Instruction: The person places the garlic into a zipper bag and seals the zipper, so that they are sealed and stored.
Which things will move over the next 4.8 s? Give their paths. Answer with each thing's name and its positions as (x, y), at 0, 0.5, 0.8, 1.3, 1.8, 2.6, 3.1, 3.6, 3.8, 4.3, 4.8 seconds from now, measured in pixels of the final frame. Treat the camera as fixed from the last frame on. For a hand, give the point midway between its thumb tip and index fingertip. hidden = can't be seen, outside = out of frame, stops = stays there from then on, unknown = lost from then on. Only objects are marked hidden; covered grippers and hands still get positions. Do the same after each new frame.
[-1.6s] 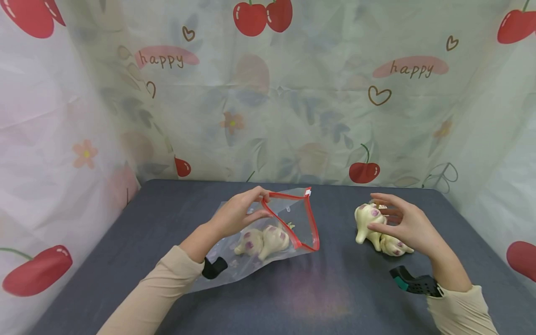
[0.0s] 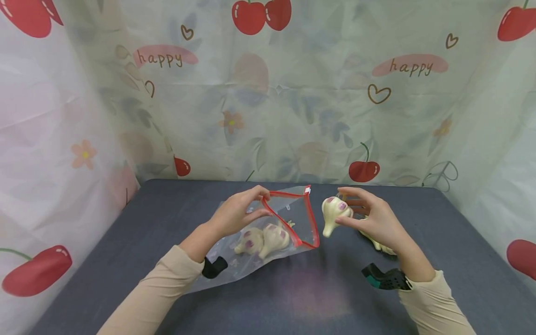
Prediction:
white garlic bulb with purple marks: (335, 212) (325, 213) (318, 215) (309, 219) (303, 222) (296, 226) (296, 228) (295, 229) (292, 231) (289, 235) (287, 237)
right hand: (334, 203) (324, 205) (318, 207) (308, 211) (302, 214) (296, 216) (297, 217) (300, 219) (298, 221) (294, 224) (295, 224)

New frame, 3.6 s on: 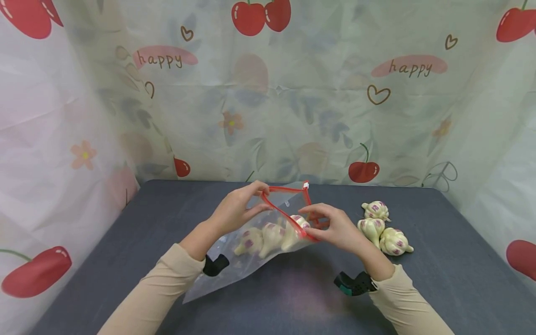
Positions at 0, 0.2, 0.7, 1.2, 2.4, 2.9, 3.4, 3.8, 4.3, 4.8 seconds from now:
white garlic bulb with purple marks: (295, 230) (292, 232) (289, 235) (287, 237) (283, 243) stops
right hand: (300, 220) (298, 222) (294, 225) (295, 225) (312, 218) (324, 214) (337, 213) (350, 212) (365, 212) (382, 214)

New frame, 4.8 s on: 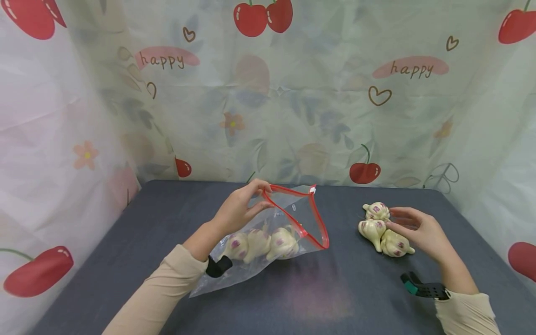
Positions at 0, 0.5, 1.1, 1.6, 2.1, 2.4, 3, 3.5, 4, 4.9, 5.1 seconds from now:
white garlic bulb with purple marks: (394, 243) (394, 243) (394, 240) (394, 242) (395, 240) (397, 238) (398, 231) (395, 224) (389, 221) (376, 216) (375, 215)
right hand: (384, 215) (389, 224) (387, 235) (386, 237) (388, 236) (390, 233) (392, 225) (389, 218) (385, 214) (372, 211) (371, 210)

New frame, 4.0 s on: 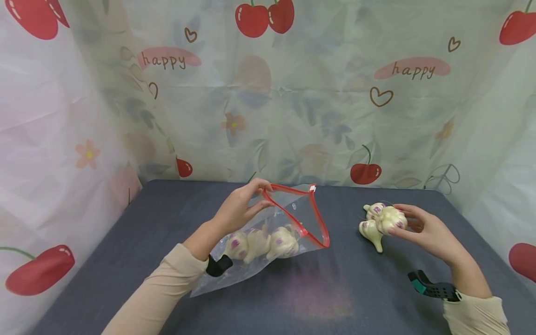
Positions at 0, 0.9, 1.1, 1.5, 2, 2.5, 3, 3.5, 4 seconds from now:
white garlic bulb with purple marks: (284, 242) (283, 237) (281, 238) (274, 237) (265, 240) stops
white garlic bulb with purple marks: (391, 221) (378, 217) (376, 216) (374, 214) (370, 208) (363, 204) (356, 202) (346, 202) (335, 202)
right hand: (386, 215) (373, 212) (372, 211) (370, 209) (367, 203) (360, 200) (353, 198) (344, 198) (334, 199)

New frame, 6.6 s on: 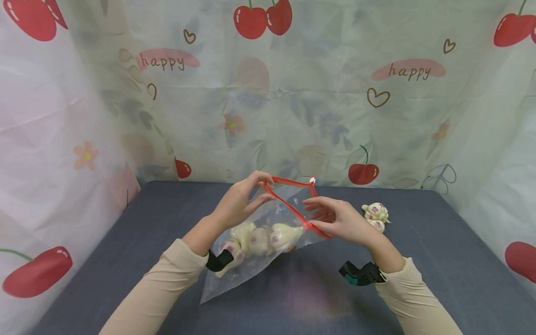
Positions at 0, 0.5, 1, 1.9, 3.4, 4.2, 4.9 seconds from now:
right hand: (305, 212) (315, 211) (330, 209) (348, 208) (371, 216) (369, 219) (367, 220)

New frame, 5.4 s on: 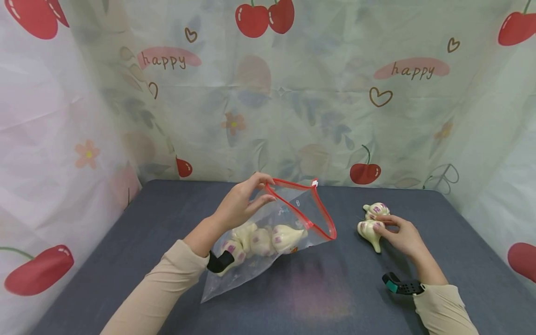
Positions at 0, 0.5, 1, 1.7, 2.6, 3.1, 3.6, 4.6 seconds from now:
white garlic bulb with purple marks: (370, 231) (371, 227) (370, 219) (368, 211) (365, 205) (358, 203) (351, 202) (333, 205)
right hand: (370, 220) (372, 216) (373, 210) (372, 202) (370, 197) (364, 195) (356, 194) (340, 199)

